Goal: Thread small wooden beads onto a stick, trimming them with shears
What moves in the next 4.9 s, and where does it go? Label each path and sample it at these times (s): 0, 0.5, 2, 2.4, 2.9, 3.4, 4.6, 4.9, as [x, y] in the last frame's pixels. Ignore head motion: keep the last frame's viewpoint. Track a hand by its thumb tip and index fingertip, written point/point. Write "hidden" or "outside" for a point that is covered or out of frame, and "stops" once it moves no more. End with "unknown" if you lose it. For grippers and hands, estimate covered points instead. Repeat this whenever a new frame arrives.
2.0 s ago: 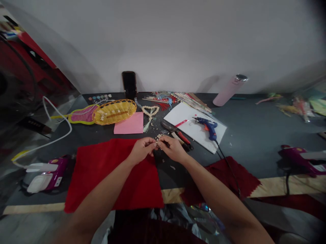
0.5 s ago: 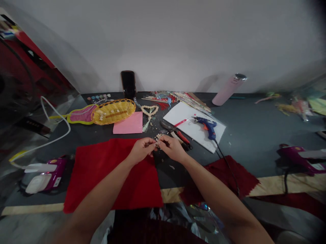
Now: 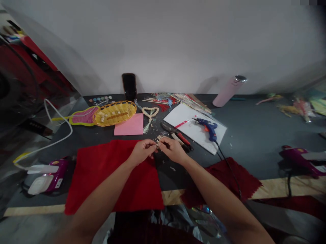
pruning shears with red and white handles: [175, 135] [175, 135] [179, 123] [165, 134] [163, 137] [163, 136] [163, 140] [162, 140]
thin wooden stick: [155, 144] [156, 145] [150, 137] [143, 132] [143, 134] [143, 137] [144, 139] [144, 140]
left hand: [158, 146]/[157, 147] [158, 147]/[157, 147] [151, 138]/[152, 138] [144, 133]/[144, 133] [146, 135]/[147, 137] [149, 138]/[150, 138] [149, 141]/[149, 144] [150, 142]/[149, 145]
right hand: [160, 144]/[160, 148] [160, 144]/[160, 148] [177, 133]/[179, 131] [172, 146]/[164, 139] [172, 148]/[164, 139] [171, 147]/[164, 137] [171, 148]/[161, 132] [170, 148]/[160, 134]

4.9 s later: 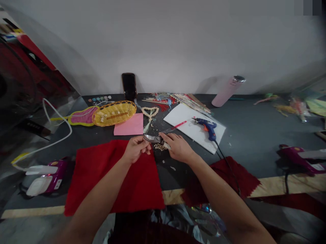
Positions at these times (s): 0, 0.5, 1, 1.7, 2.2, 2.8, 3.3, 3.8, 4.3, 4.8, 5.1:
left hand: [150, 141]/[149, 145] [150, 139]/[151, 139] [149, 140]/[150, 143] [149, 140]/[149, 143] [149, 139]/[149, 138] [148, 138]/[150, 138] [148, 138]/[148, 141] [149, 139]/[150, 143] [150, 140]/[149, 143] [148, 139]/[148, 142] [149, 139]/[149, 139]
right hand: [170, 148]/[160, 134] [170, 146]/[162, 132] [170, 148]/[161, 132] [169, 147]/[161, 135] [168, 146]/[163, 134] [169, 146]/[164, 139] [168, 147]/[163, 139] [168, 146]/[163, 140] [166, 146]/[162, 133] [166, 146]/[163, 137] [168, 146]/[164, 140]

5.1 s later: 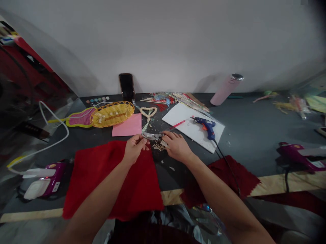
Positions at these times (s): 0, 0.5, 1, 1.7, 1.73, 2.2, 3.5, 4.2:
right hand: [167, 146]/[162, 140] [168, 146]/[162, 139] [166, 146]/[162, 140] [166, 146]/[163, 142] [167, 146]/[163, 142] [167, 147]/[162, 143] [167, 147]/[160, 133] [168, 145]/[160, 132]

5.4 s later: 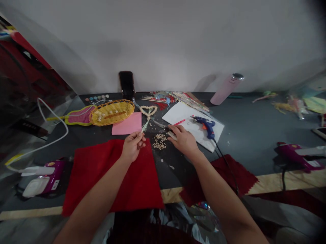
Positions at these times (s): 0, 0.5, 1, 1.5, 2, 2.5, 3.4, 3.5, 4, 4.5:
thin wooden stick: [142, 133] [153, 142] [154, 143] [154, 146] [156, 146] [156, 147] [150, 139] stops
left hand: [144, 134]/[145, 136] [156, 145]/[155, 145] [156, 146]/[156, 147] [156, 149]/[155, 154] [157, 148]/[156, 153] [158, 150]/[157, 157] [152, 140]/[153, 139] stops
right hand: [170, 138]/[170, 126] [162, 140]/[162, 143] [159, 143]/[159, 149] [158, 145]/[159, 151] [159, 144]/[160, 151] [159, 148]/[161, 156] [168, 141]/[162, 140] stops

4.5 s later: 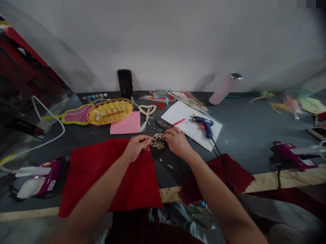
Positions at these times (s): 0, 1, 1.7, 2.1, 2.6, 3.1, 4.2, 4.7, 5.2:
small wooden bead: hidden [158, 135] [154, 142] stops
left hand: [151, 140]/[152, 140] [152, 140]/[153, 141] [156, 144]/[155, 148] [156, 145]/[155, 149] [155, 146]/[155, 149] [155, 145]/[155, 148] stops
right hand: [165, 139]/[162, 139] [160, 138]/[158, 138] [158, 143]/[154, 139] [157, 143]/[154, 143] [157, 144]/[154, 144] [159, 142]/[155, 142] [157, 141]/[157, 145] stops

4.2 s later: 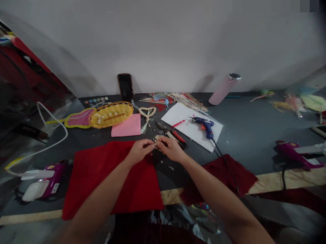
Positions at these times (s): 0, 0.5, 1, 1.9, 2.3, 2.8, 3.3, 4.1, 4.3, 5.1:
pruning shears with red and white handles: [171, 133] [171, 133] [171, 133] [171, 133] [170, 133] [172, 122] [159, 134] [159, 136] [159, 136] [157, 139]
thin wooden stick: [154, 144] [154, 144] [154, 144] [152, 142] [147, 137] [143, 135] [139, 132] [140, 135] [140, 135] [140, 138]
left hand: [155, 146]/[155, 147] [156, 147]/[156, 148] [156, 147]/[156, 147] [154, 144]/[154, 145] [148, 138]/[149, 139] [145, 136]/[146, 136] [140, 133]/[141, 133] [144, 135]/[145, 136] [144, 136]/[145, 138] [145, 138]/[145, 141]
right hand: [158, 142]/[158, 147] [157, 144]/[158, 148] [157, 144]/[158, 148] [162, 139]/[160, 140] [170, 140]/[173, 137] [173, 134]/[174, 133] [171, 146]/[161, 137] [170, 146]/[161, 138] [171, 147]/[161, 138] [167, 145]/[160, 133]

